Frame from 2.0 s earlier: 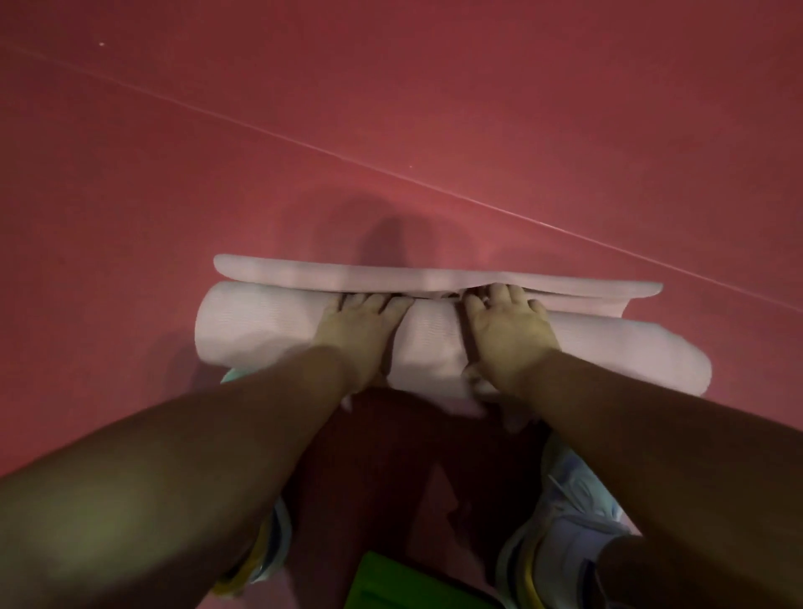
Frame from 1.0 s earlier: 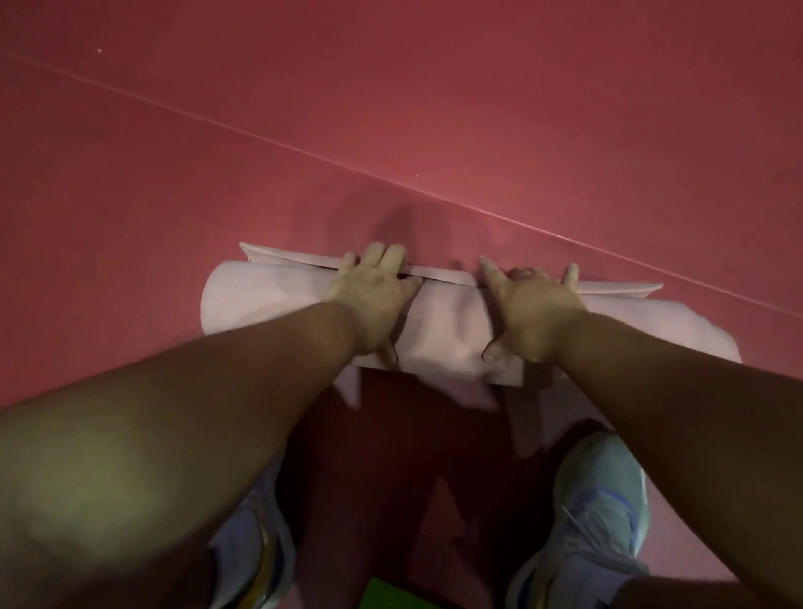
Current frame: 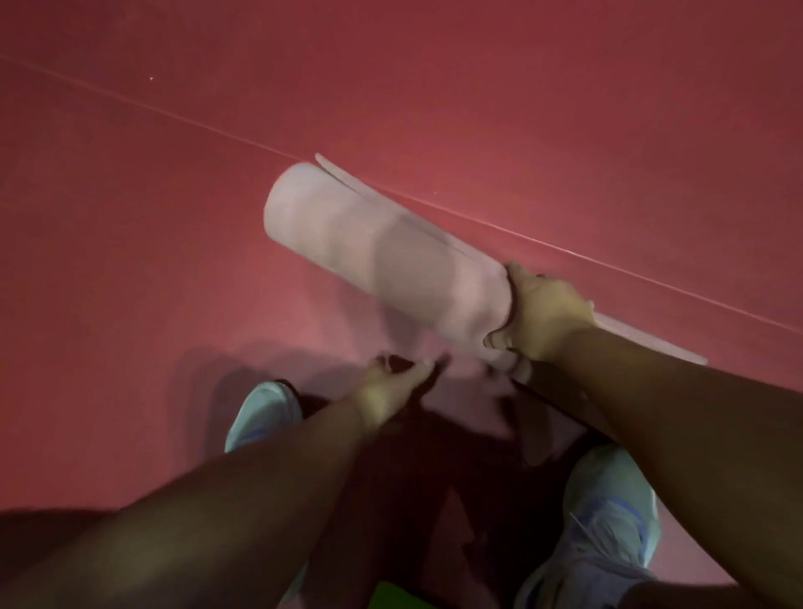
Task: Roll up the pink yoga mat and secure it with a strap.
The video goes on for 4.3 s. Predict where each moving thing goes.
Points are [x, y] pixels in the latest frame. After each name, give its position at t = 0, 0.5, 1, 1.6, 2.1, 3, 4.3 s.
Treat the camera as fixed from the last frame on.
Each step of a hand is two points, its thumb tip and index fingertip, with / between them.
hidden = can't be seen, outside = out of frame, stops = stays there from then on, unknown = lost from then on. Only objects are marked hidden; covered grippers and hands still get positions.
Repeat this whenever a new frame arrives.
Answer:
pink yoga mat: [458, 291] [358, 153] outside outside outside outside outside
left hand: [434, 355]/[408, 360] [400, 177]/[350, 189] [584, 207]/[376, 68] [780, 43]/outside [682, 101]/outside outside [678, 140]/outside
right hand: [485, 346]/[504, 266] [427, 263]/[479, 228] [618, 110]/outside [740, 112]/outside [733, 137]/outside [684, 125]/[684, 17] [719, 150]/[753, 141]

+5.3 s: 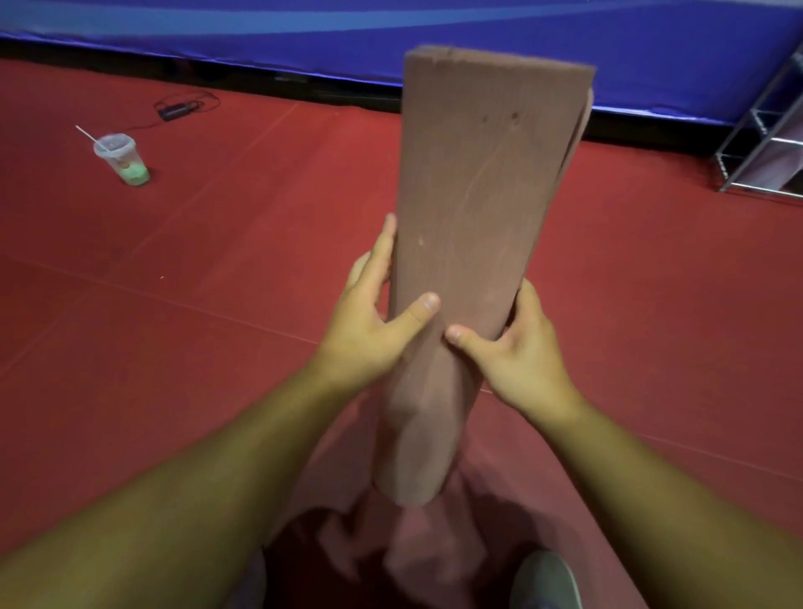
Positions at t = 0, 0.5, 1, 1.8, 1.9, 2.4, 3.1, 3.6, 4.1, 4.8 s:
pink yoga mat: [458, 270] [470, 353] [640, 455] [675, 516] [674, 515] [666, 510] [680, 497] [717, 326] [592, 288] [603, 302]
black elastic strap: hidden hidden outside outside outside [739, 559] [770, 512] outside hidden hidden
left hand: [435, 296]/[380, 217] [473, 351]/[437, 312] [665, 468]/[596, 397] [671, 557]/[704, 496] [671, 562]/[706, 497] [670, 557]/[705, 494] [711, 467]/[680, 442] [772, 277]/[677, 190] [638, 248]/[510, 121] [644, 337]/[514, 198]
right hand: [444, 331]/[491, 274] [503, 326]/[495, 311] [662, 467]/[640, 468] outside outside [741, 553]/[749, 539] [743, 480]/[756, 517] [741, 294]/outside [641, 262]/[707, 204] [597, 221]/[710, 113]

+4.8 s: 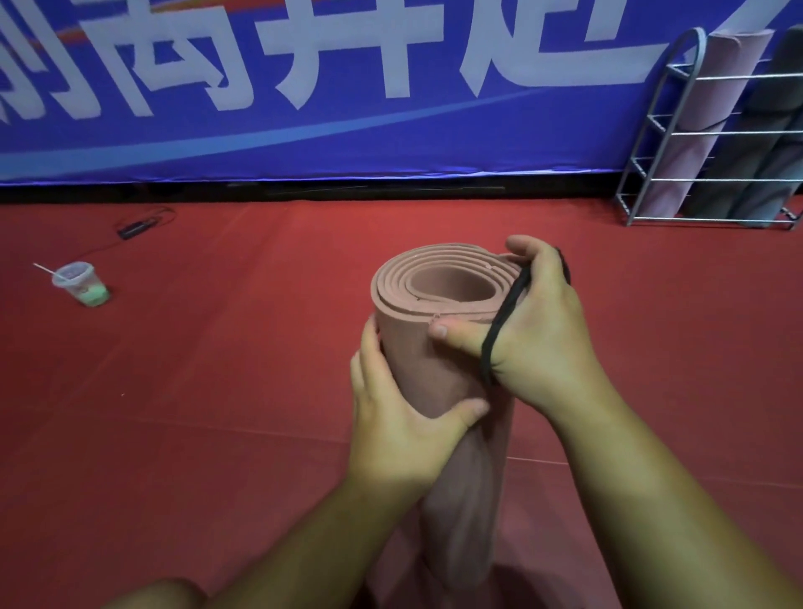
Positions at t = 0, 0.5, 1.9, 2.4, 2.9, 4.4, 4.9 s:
pink yoga mat: [452, 389] [467, 426] [468, 416] [468, 407] [460, 409] [467, 390] [481, 384]
black elastic strap: [508, 308] [538, 300] [495, 336] [457, 323] [435, 408] [467, 463] [467, 512]
left hand: [489, 411]/[380, 312] [502, 283]/[484, 271] [408, 278]/[430, 249] [326, 293]/[360, 302] [355, 395]/[348, 398] [387, 413]/[395, 432] unknown
right hand: [422, 336]/[497, 237] [451, 304]/[501, 243] [461, 357]/[502, 256] [460, 338]/[500, 259] [460, 325]/[486, 256] [517, 403]/[517, 411] unknown

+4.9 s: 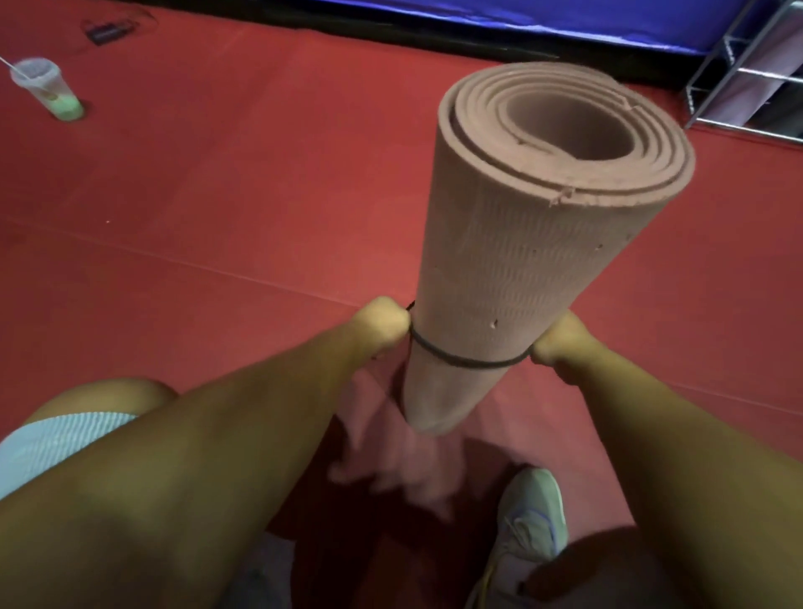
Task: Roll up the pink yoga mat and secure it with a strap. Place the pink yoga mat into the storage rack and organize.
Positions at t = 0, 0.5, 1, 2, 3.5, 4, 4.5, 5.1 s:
pink yoga mat: [495, 246] [507, 248] [405, 204] outside outside outside outside outside
black elastic strap: [461, 348] [453, 391] [422, 325] outside outside outside outside outside
lilac yoga mat: [755, 73] [755, 73] [755, 73] [755, 73] [755, 73] [755, 73] outside outside

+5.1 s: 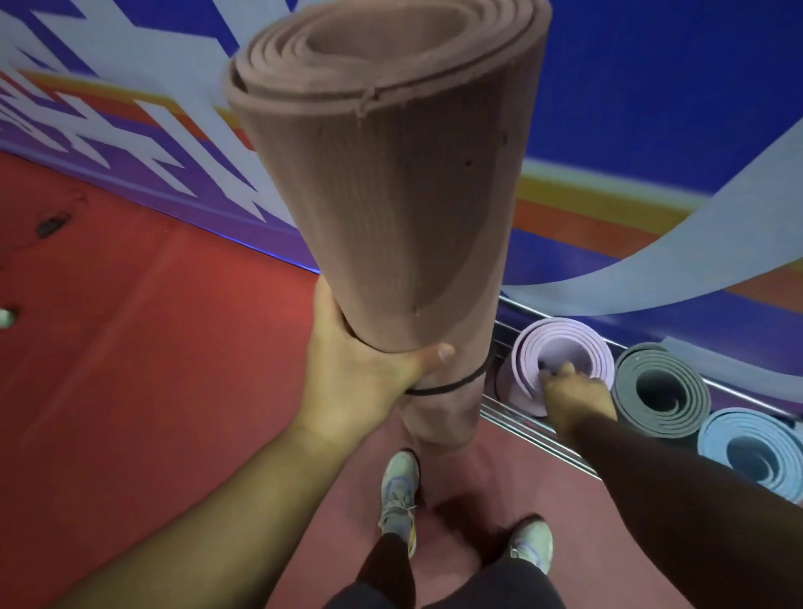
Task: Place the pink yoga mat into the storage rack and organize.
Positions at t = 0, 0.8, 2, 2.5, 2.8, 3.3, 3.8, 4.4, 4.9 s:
pink yoga mat: [414, 239] [474, 131] [548, 257] [523, 230] [514, 317] [543, 277] [526, 287] [524, 282] [505, 324]
black elastic strap: [449, 387] [512, 306] hidden [498, 356] [494, 355] [486, 354] [479, 360] [480, 349] [472, 372]
lilac yoga mat: [556, 364] [572, 381] [573, 362] stops
left hand: [452, 351]/[366, 267] [508, 235]/[403, 150] [510, 364]/[463, 296] [489, 337]/[450, 235] [470, 394]/[454, 334] [526, 215]/[502, 211] [479, 245]/[506, 223] [498, 230]/[518, 216] [485, 300]/[484, 289]
right hand: [550, 389]/[547, 378] [572, 422]/[561, 401] [509, 381]/[525, 349] [510, 370]/[538, 311] [508, 395]/[514, 378] [666, 255]/[616, 240] [603, 277]/[592, 242] [612, 249]/[598, 225] [559, 311]/[543, 311]

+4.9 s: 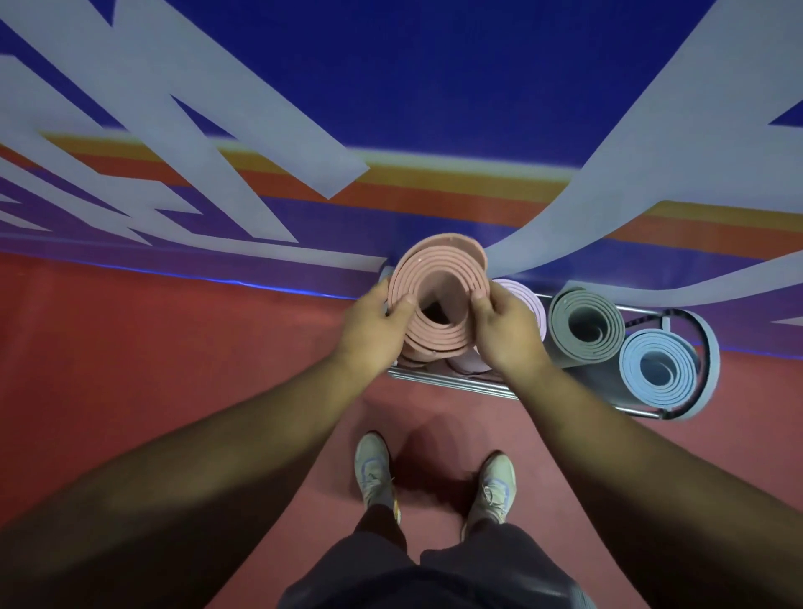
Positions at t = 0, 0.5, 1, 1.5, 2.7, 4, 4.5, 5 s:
pink yoga mat: [434, 311] [426, 291] [419, 296] [430, 308] [422, 327] stops
black elastic strap: [414, 364] [420, 346] [417, 352] hidden hidden hidden hidden hidden
gray-green yoga mat: [583, 328] [583, 328] [583, 328] [583, 328] [583, 328] [569, 343] [572, 352] [564, 357]
light blue yoga mat: [652, 369] [652, 369] [652, 369] [652, 369] [652, 369] [654, 341] [649, 356] [651, 367]
left hand: [410, 295]/[407, 282] [388, 266]/[386, 287] [379, 278]/[377, 298] [418, 326]/[408, 300] [443, 374]/[448, 327] [583, 379]/[562, 367] [595, 390]/[566, 378] [566, 414]/[563, 362]
right hand: [478, 290]/[465, 291] [467, 245]/[469, 266] [452, 262]/[456, 274] [454, 274]/[447, 259] [515, 387]/[519, 360] [651, 383]/[636, 364] [614, 390]/[619, 353] [628, 395]/[628, 382]

